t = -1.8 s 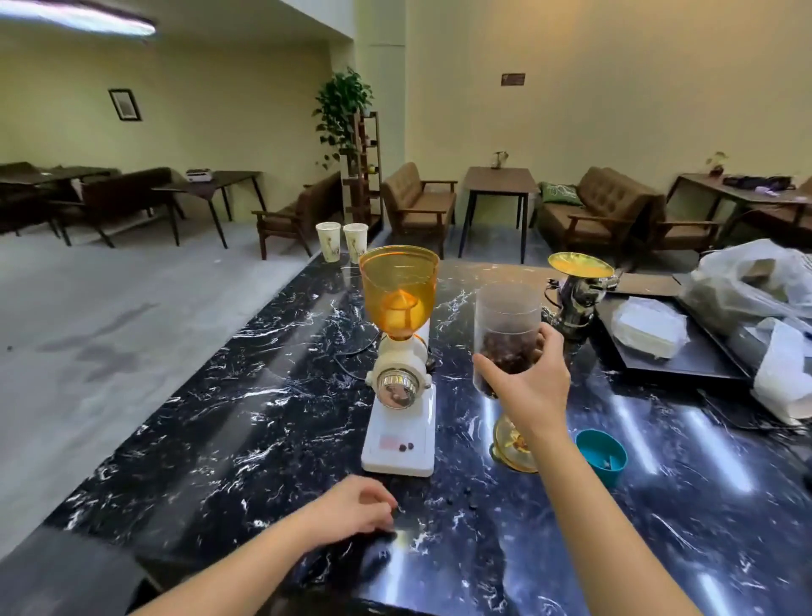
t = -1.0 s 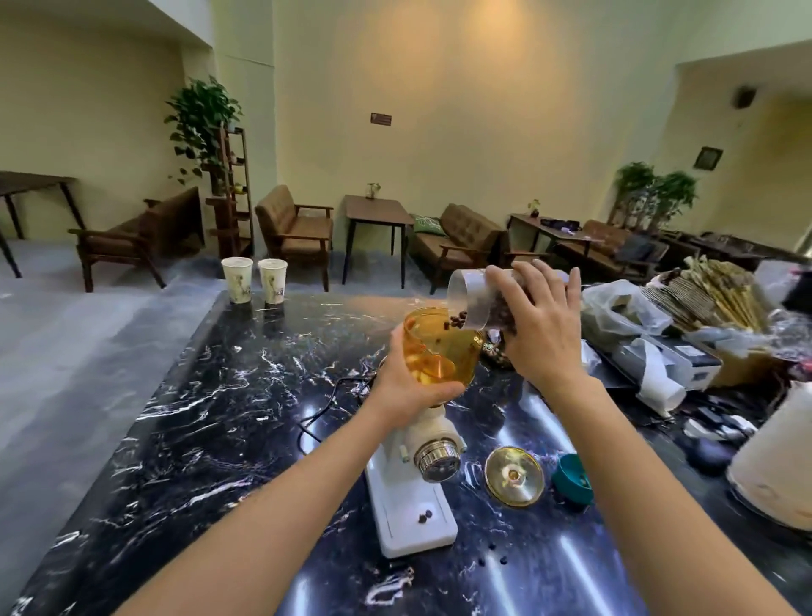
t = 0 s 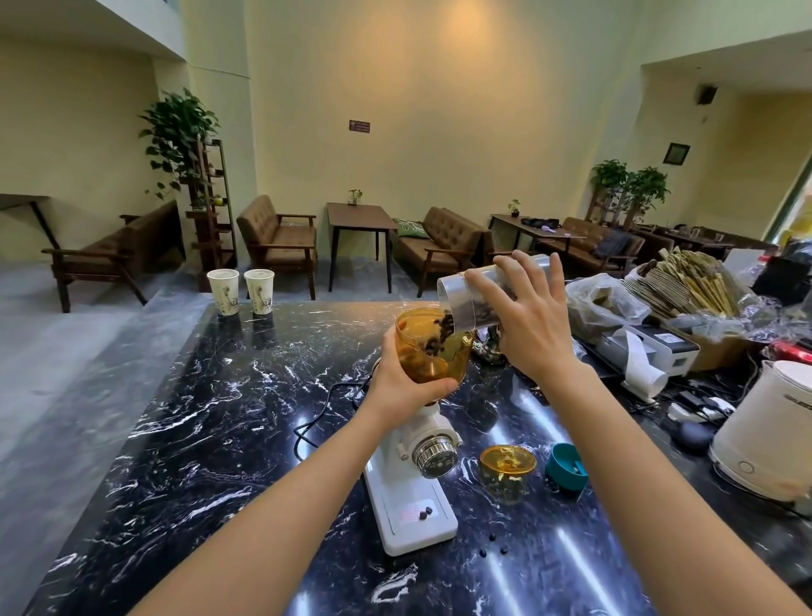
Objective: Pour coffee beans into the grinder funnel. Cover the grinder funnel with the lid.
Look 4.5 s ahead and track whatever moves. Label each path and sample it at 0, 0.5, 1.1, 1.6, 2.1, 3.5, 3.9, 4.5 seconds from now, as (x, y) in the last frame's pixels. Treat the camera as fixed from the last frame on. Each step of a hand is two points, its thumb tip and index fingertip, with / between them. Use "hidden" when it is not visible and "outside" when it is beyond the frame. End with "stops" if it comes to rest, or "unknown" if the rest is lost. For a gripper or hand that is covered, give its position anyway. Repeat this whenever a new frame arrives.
clear plastic cup of coffee beans: (482, 295) (482, 300) (583, 459) (609, 503) (600, 507) stops
amber grinder funnel lid: (507, 466) (507, 466) (507, 466) (507, 466) (504, 459) (432, 327) stops
left hand: (459, 383)/(410, 322) (457, 384)/(412, 324) (453, 383)/(412, 328) (451, 383)/(408, 328) (451, 384)/(409, 329) (449, 386)/(408, 327) (445, 375)/(414, 333) (569, 503)/(546, 481)
right hand: (512, 318)/(477, 271) (500, 327)/(492, 263) (556, 468)/(607, 440) (590, 525)/(607, 522) (523, 456)/(516, 456) (450, 323)/(452, 301) (600, 412)/(597, 407) (579, 494)/(563, 452)

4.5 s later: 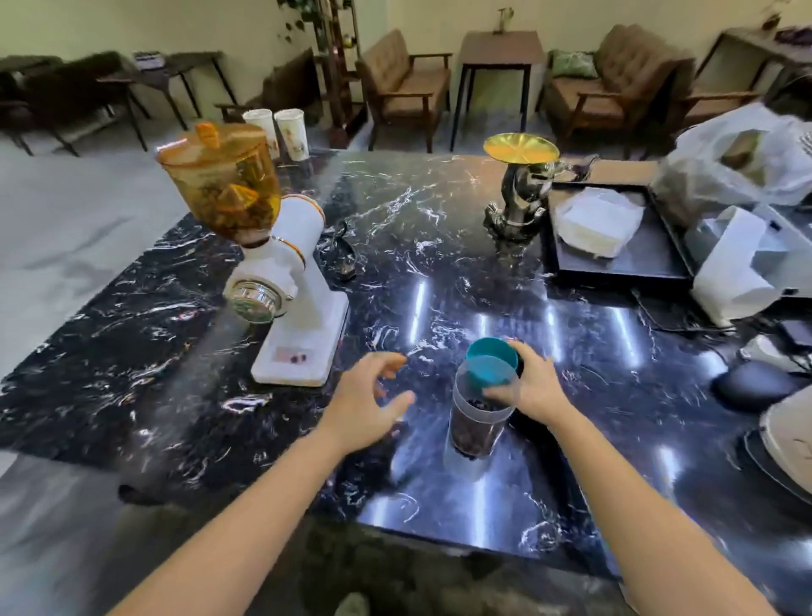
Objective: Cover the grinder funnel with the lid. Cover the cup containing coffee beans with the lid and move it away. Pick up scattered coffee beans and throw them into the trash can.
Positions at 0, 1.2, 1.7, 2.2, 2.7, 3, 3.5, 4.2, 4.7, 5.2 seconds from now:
clear plastic cup of coffee beans: (481, 409) (483, 393) (549, 381) (720, 338) (691, 334) (673, 332) (642, 328) (642, 328) hidden hidden
teal cup lid: (491, 361) (507, 378) (575, 346) (752, 301) (722, 297) (703, 294) (669, 289) (669, 289) hidden hidden
left hand: (408, 393)/(401, 365) (484, 433)/(474, 379) (564, 423)/(539, 346) (533, 442)/(523, 374) (455, 474)/(462, 461) (292, 423)/(296, 406) (295, 358)/(302, 351) (284, 379)/(276, 373) (125, 474)/(101, 479) outside
right hand: (479, 395)/(495, 348) (515, 343)/(509, 357) (533, 379)/(580, 336) (695, 313)/(767, 300) (531, 378)/(544, 363) (337, 422)/(358, 408) (333, 403)/(332, 418) (324, 401)/(319, 392) (160, 422)/(152, 439) outside

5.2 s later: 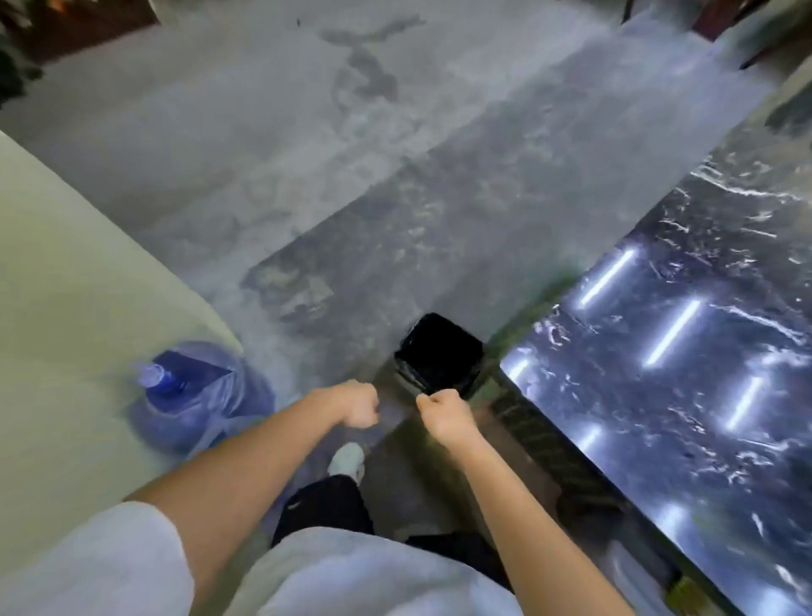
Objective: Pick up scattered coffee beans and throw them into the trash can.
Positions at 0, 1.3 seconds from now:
left hand: (369, 413)/(363, 418) (415, 362)/(423, 351)
right hand: (421, 395)/(430, 423) (443, 362)/(444, 356)

